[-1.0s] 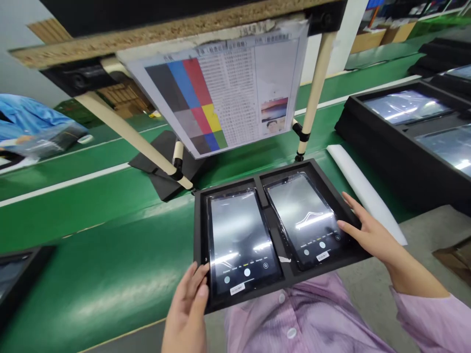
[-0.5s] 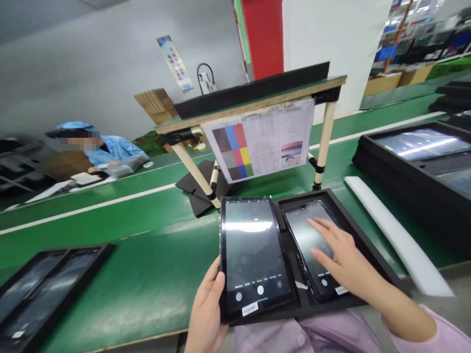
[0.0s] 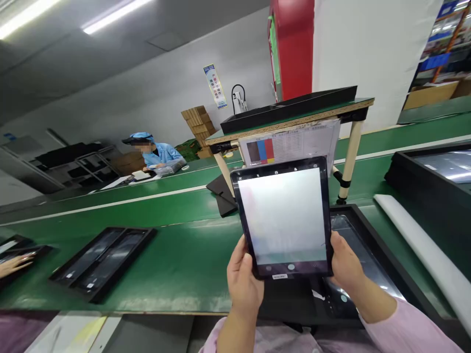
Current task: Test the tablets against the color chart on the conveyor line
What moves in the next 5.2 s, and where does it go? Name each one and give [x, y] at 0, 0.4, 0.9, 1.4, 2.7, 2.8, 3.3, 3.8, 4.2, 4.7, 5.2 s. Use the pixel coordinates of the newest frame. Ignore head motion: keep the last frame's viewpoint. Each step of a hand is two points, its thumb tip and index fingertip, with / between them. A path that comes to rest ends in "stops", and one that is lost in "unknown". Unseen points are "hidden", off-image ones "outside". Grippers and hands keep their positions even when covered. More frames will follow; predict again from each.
black tablet with white label: [284, 218] [288, 219] [287, 220] [280, 234] [278, 257] [278, 256] [303, 299] stops
black tablet with white label: [352, 257] [352, 257] [352, 257] [352, 257] [352, 257] [352, 257] [348, 259] [308, 224] [292, 220] stops
left hand: [251, 256]/[246, 236] [293, 266]/[242, 239] [296, 267]/[241, 240] [243, 256]/[245, 242] [254, 252]/[257, 247] [253, 251]/[256, 246] [269, 269]/[271, 257] [293, 270]/[259, 234] [290, 268]/[242, 241] [290, 264]/[242, 243] [281, 268]/[246, 241]
right hand: [330, 229]/[301, 233] [332, 228]/[309, 238] [332, 229]/[305, 238] [333, 242]/[296, 231] [362, 264]/[373, 270] [361, 258]/[371, 267] [358, 254]/[362, 230] [351, 248]/[337, 211] [340, 223]/[312, 232] stops

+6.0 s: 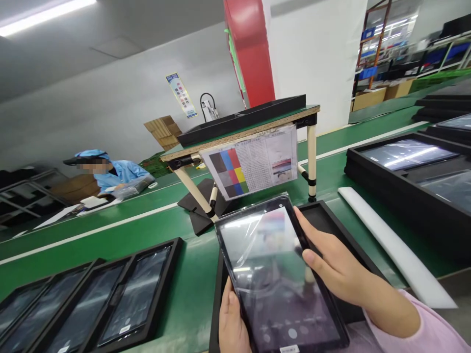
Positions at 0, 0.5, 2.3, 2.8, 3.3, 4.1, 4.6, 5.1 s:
black tablet with white label: [278, 279] [327, 255] [266, 264] [266, 264] [266, 264] hidden hidden hidden
black foam two-slot tray: [110, 302] [110, 302] [110, 302] [121, 302] [208, 316] [283, 261] [289, 266] [280, 262]
black tablet with white label: [85, 309] [85, 309] [85, 309] [87, 313] [157, 346] [247, 273] [247, 276] [244, 270]
black tablet with white label: [138, 293] [138, 293] [138, 293] [142, 290] [231, 290] [316, 256] [319, 256] [313, 251]
long white foam strip: [392, 245] [392, 245] [392, 245] [392, 245] [392, 245] [392, 245] [335, 240] [300, 237]
left hand: [230, 287]/[234, 271] [288, 256]/[290, 244] [242, 282]/[240, 262] [166, 309]/[158, 309] unknown
right hand: [300, 250]/[290, 208] [336, 206]/[331, 201] unknown

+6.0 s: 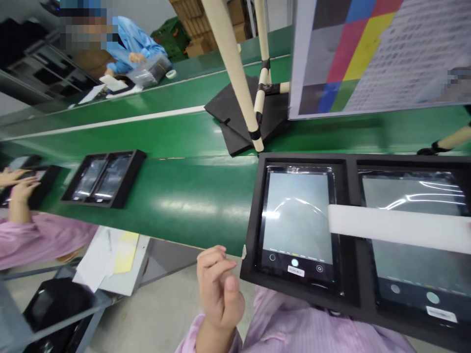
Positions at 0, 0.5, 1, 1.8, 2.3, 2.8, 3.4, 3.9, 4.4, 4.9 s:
black foam two-slot tray: [355, 233] [355, 233] [355, 233] [355, 233] [355, 233] [355, 233] [358, 236] [363, 236] outside outside
black tablet with white label: [298, 226] [298, 226] [298, 226] [298, 226] [298, 226] [298, 226] [299, 223] [302, 223] [310, 229] [378, 208]
black tablet with white label: [419, 245] [419, 245] [419, 245] [419, 245] [419, 245] [419, 245] [437, 249] [457, 255] hidden hidden
left hand: [228, 277]/[237, 266] [288, 280]/[300, 281] [441, 323]/[452, 304] [378, 292]/[407, 290] [332, 286]/[352, 280] [319, 288]/[327, 271] [274, 269]/[268, 242] [285, 260]/[263, 232] [311, 269]/[288, 227] [345, 352]/[309, 260]

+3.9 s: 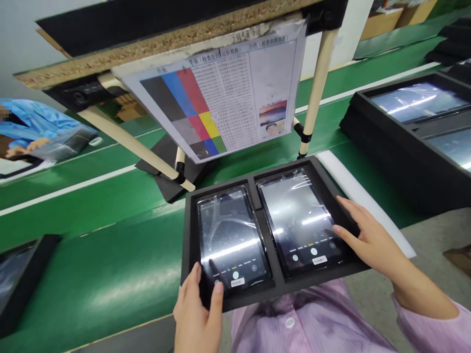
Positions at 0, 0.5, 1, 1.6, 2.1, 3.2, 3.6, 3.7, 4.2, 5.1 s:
black foam two-slot tray: [266, 230] [291, 329] stops
black tablet with white label: [230, 240] [231, 245] [225, 218] [238, 210] [235, 212] [234, 253] [254, 294] [258, 292] [223, 263] [187, 345]
black tablet with white label: [300, 219] [311, 253] [311, 253] [311, 253] [311, 253] [311, 253] [311, 253] [311, 253] [311, 253] [322, 267]
left hand: [213, 282]/[199, 266] [194, 274]/[202, 249] [163, 310]/[168, 266] [250, 261]/[169, 259] [257, 260]/[169, 261] [178, 286]/[180, 245] [196, 293]/[193, 260] [198, 297]/[195, 265] [178, 286]/[183, 253] [223, 306]/[225, 262]
right hand: [334, 221]/[334, 197] [306, 235]/[292, 219] [301, 232]/[264, 203] [298, 217]/[255, 220] [298, 218]/[255, 224] [311, 257]/[264, 199] [320, 278]/[319, 182] [311, 264]/[313, 184] [328, 229]/[330, 217] [347, 254]/[333, 190]

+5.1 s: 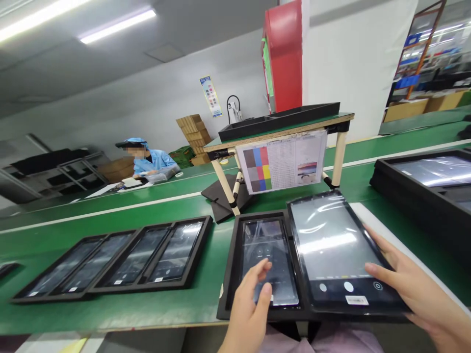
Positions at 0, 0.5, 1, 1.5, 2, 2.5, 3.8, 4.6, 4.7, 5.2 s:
black tablet with white label: [337, 255] [288, 234] [290, 236] [289, 237] [289, 242] [303, 272] hidden [374, 277] stops
left hand: [266, 283]/[266, 260] [289, 284]/[239, 256] [290, 282]/[239, 259] [293, 282]/[238, 259] [262, 289]/[237, 261] [247, 275]/[242, 257] [236, 275]/[238, 263] [250, 268]/[239, 253] [246, 265]/[238, 255] [254, 264]/[245, 251]
right hand: [356, 253]/[354, 222] [336, 239]/[301, 237] [334, 241]/[301, 242] [335, 242]/[300, 242] [336, 245]/[302, 245] [337, 251]/[322, 205] unknown

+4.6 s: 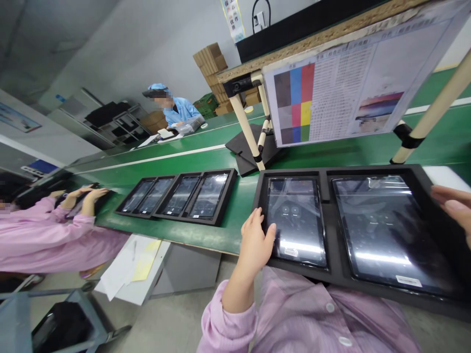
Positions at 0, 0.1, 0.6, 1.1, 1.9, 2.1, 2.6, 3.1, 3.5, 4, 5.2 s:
black tablet with white label: [294, 221] [294, 221] [291, 221] [292, 218] [347, 213] [350, 210] [345, 207] [344, 207] [342, 210] [331, 234] [296, 218]
left hand: [273, 225]/[262, 209] [269, 222]/[261, 210] [278, 224]/[269, 208] [261, 213]/[263, 204] [282, 269]/[272, 227] [326, 281]/[276, 221] [336, 266]/[274, 231] [339, 265]/[271, 231] [338, 274]/[269, 231] [267, 229]/[266, 206] [267, 211]/[267, 197]
right hand: [442, 203]/[432, 191] [439, 206]/[425, 195] [441, 210]/[423, 208] [389, 234]/[366, 220] outside/[359, 241] outside/[356, 234] [454, 254]/[363, 236] [451, 257]/[376, 245] [449, 257]/[365, 240] [468, 262]/outside [405, 227]/[381, 216]

